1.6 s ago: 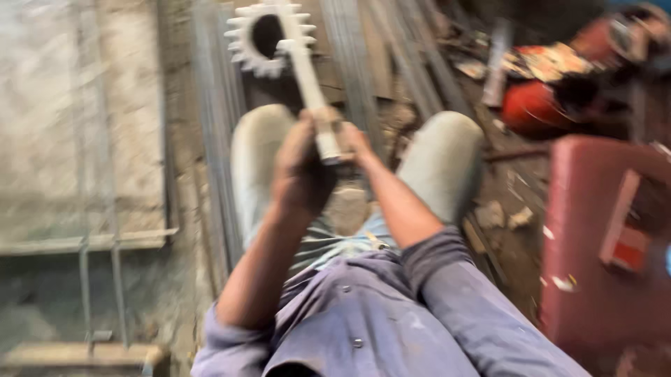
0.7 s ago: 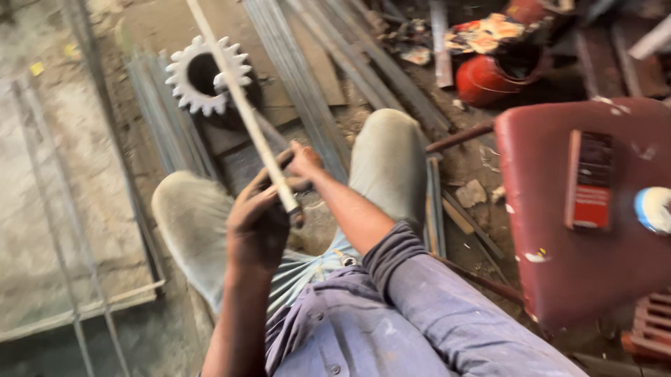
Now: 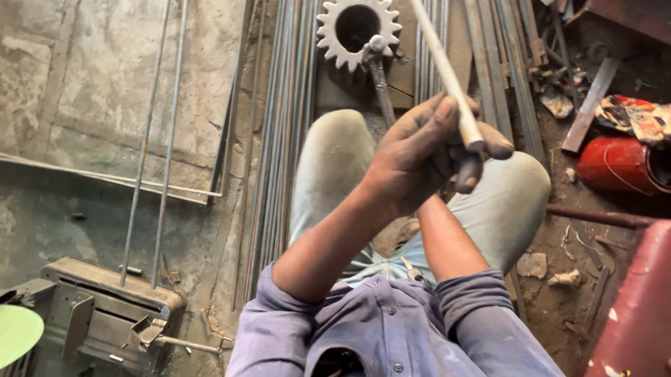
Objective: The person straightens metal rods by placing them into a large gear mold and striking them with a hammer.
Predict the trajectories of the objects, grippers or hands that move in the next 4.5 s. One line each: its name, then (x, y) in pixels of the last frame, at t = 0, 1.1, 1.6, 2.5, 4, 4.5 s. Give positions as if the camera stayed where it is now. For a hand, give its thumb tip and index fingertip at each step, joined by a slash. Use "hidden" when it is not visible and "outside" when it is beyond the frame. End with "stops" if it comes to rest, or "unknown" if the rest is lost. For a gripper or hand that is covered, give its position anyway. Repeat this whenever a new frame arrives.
hammer with a metal handle: (382, 89) (403, 30) (412, 91) (397, 99) (430, 27) (384, 85)
long thin steel rod: (440, 61) (311, 141) (316, 137) (383, 68) (325, 133) (321, 133)
left hand: (441, 100)/(470, 117) (257, 288)/(253, 283) (267, 282)/(262, 276) (391, 130)/(421, 90) (286, 260)/(287, 262) (283, 274)/(283, 274)
right hand: (396, 163)/(402, 159) (399, 82)/(398, 94) (405, 141)/(415, 143) (402, 153)/(406, 151) (402, 89)/(406, 84) (389, 132)/(398, 125)

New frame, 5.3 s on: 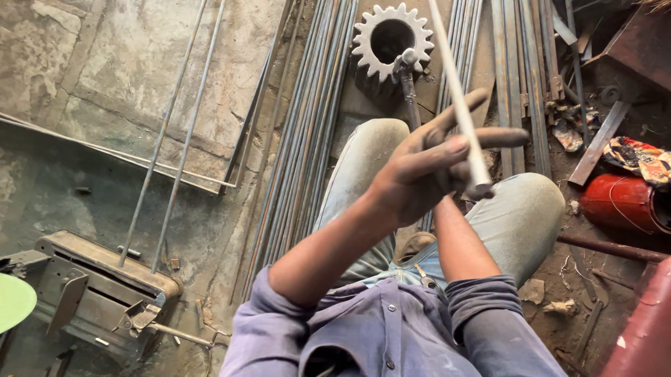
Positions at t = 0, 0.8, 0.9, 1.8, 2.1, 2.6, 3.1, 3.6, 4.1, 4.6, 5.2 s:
hammer with a metal handle: (410, 99) (405, 79) (417, 104) (404, 50) (410, 39) (409, 100) (410, 104) (416, 100) (410, 110) (425, 171) (435, 166)
long thin steel rod: (452, 79) (416, 83) (380, 83) (328, 143) (324, 147) (318, 146) (318, 138) hidden hidden hidden hidden
long thin steel rod: (196, 110) (196, 110) (196, 110) (196, 110) (196, 110) (196, 110) (196, 110) (196, 110) (209, 91) (279, 112) (407, 73)
left hand: (457, 143)/(483, 97) (399, 97)/(432, 110) (371, 110)/(379, 124) (260, 265)/(259, 265) (256, 273)/(256, 273) (280, 259)/(278, 262) (285, 245)/(277, 245) (204, 217)/(171, 208) (203, 212)/(190, 213) (280, 233)/(279, 243) (352, 166)/(349, 165)
right hand: (414, 155)/(420, 151) (411, 155)/(416, 151) (410, 153)/(415, 149) (402, 103)/(411, 100) (406, 99)/(411, 94) (410, 155)/(412, 150) (408, 156)/(414, 152) (412, 150)/(416, 147) (417, 177)/(420, 172) (423, 190)/(431, 182) (453, 179)/(447, 175)

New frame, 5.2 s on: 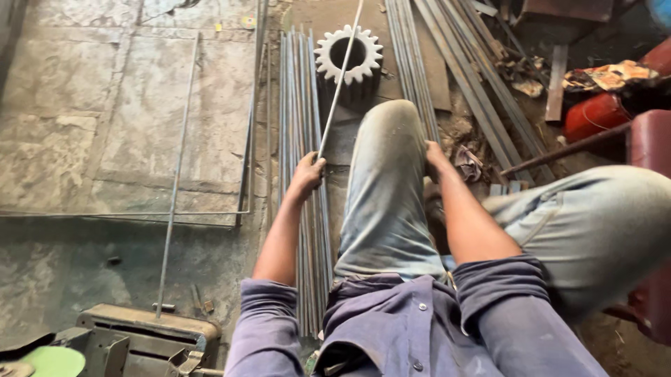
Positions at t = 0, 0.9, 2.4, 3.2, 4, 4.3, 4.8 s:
hammer with a metal handle: (398, 147) (408, 134) hidden (359, 130) (373, 22) (346, 40) (351, 65)
long thin steel rod: (342, 75) (347, 59) outside (325, 38) (331, 61) (328, 77) (329, 85)
left hand: (324, 159)/(323, 160) (295, 164)/(290, 168) outside/(409, 8) (322, 127)/(326, 142) (329, 107)/(334, 119) (327, 115)/(331, 130) (325, 143)/(329, 157)
right hand: (412, 149)/(407, 149) (412, 129)/(417, 123) (399, 137)/(405, 130) (394, 148)/(401, 153) (374, 58)/(371, 65) (360, 65)/(363, 77) (364, 87)/(373, 95)

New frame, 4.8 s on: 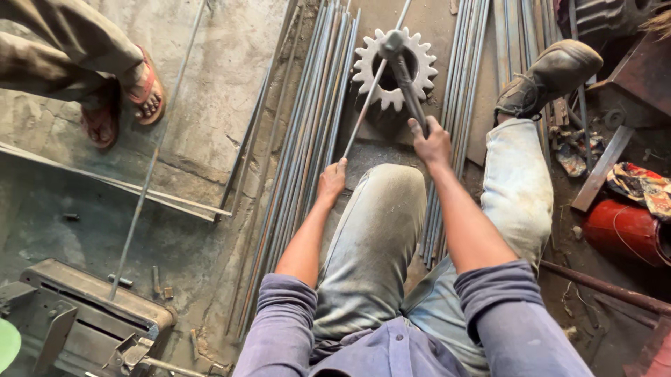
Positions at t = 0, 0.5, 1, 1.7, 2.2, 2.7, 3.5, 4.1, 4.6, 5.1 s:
hammer with a metal handle: (406, 84) (405, 122) (404, 114) (420, 111) (441, 33) (452, 27) (411, 119) (412, 90) (416, 122) (470, 50)
long thin steel rod: (369, 96) (387, 87) (503, 62) (367, 114) (350, 126) (346, 123) (374, 108) (490, 81) (393, 99) (350, 116)
left hand: (343, 159)/(342, 172) (360, 181)/(364, 190) (507, 81)/(516, 112) (363, 142)/(364, 155) (330, 180)/(333, 185) (306, 232)/(310, 238) (365, 155)/(373, 164) (464, 39)/(490, 56) (389, 71)/(404, 80) (321, 177)/(326, 180)
right hand: (414, 120)/(419, 128) (403, 153)/(409, 162) (441, 161)/(428, 151) (408, 153)/(413, 158) (429, 79)/(424, 76) (438, 71)/(428, 66) (415, 145)/(414, 158) (412, 146)/(411, 158) (422, 147)/(413, 164) (457, 103)/(441, 102)

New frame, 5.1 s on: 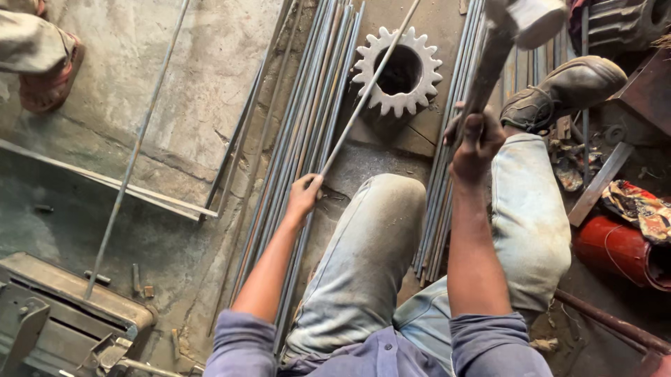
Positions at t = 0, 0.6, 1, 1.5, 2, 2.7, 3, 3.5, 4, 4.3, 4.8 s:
hammer with a metal handle: (493, 63) (441, 37) (424, 47) (408, 75) (417, 121) (419, 125) (418, 127) (416, 119) (414, 129) (412, 131) (461, 90)
long thin steel rod: (354, 115) (339, 124) (324, 149) (317, 160) (266, 119) outside (427, 91) (569, 132) (581, 134) (548, 124) (350, 118)
left hand: (320, 177)/(324, 180) (277, 237)/(280, 237) (261, 260)/(267, 264) (254, 275)/(260, 279) (269, 220)/(269, 228) (293, 10)/outside (383, 153)/(393, 133) (548, 208)/(588, 205) (585, 171)/(592, 215) (542, 170)/(563, 202) (303, 205)/(301, 216)
right hand: (473, 119)/(454, 115) (440, 92)/(432, 97) (429, 84)/(423, 99) (414, 112)/(415, 125) (417, 152)/(420, 161) (419, 152)/(421, 160) (417, 155)/(419, 162) (416, 156)/(418, 165) (413, 158)/(415, 168) (421, 152)/(428, 152) (448, 144)/(435, 152)

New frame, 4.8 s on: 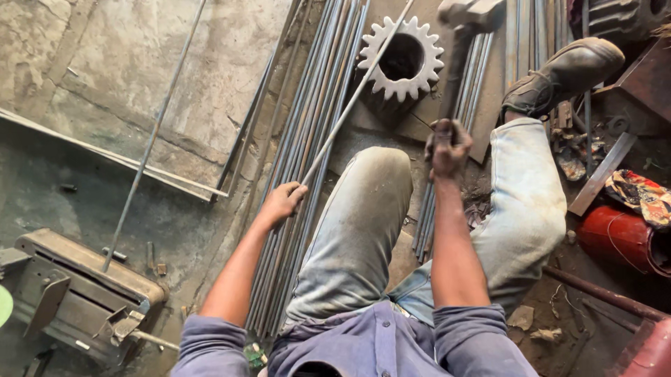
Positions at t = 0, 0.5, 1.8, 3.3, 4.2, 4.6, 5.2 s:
hammer with a metal handle: (456, 68) (400, 67) (418, 99) (407, 102) (433, 128) (433, 122) (433, 121)
long thin steel rod: (351, 103) (348, 112) (523, 82) (353, 101) (444, 99) (472, 107) (529, 94)
left hand: (306, 188)/(304, 199) (307, 198)/(304, 201) (513, 92)/(531, 124) (298, 231)/(293, 226) (462, 216)/(478, 158) (480, 179)/(501, 186) (536, 127)/(562, 154)
right hand: (444, 122)/(433, 132) (410, 100)/(414, 99) (417, 179)/(430, 166) (421, 148)/(421, 142) (433, 171)/(436, 159) (435, 166)/(448, 150) (436, 164)/(439, 151)

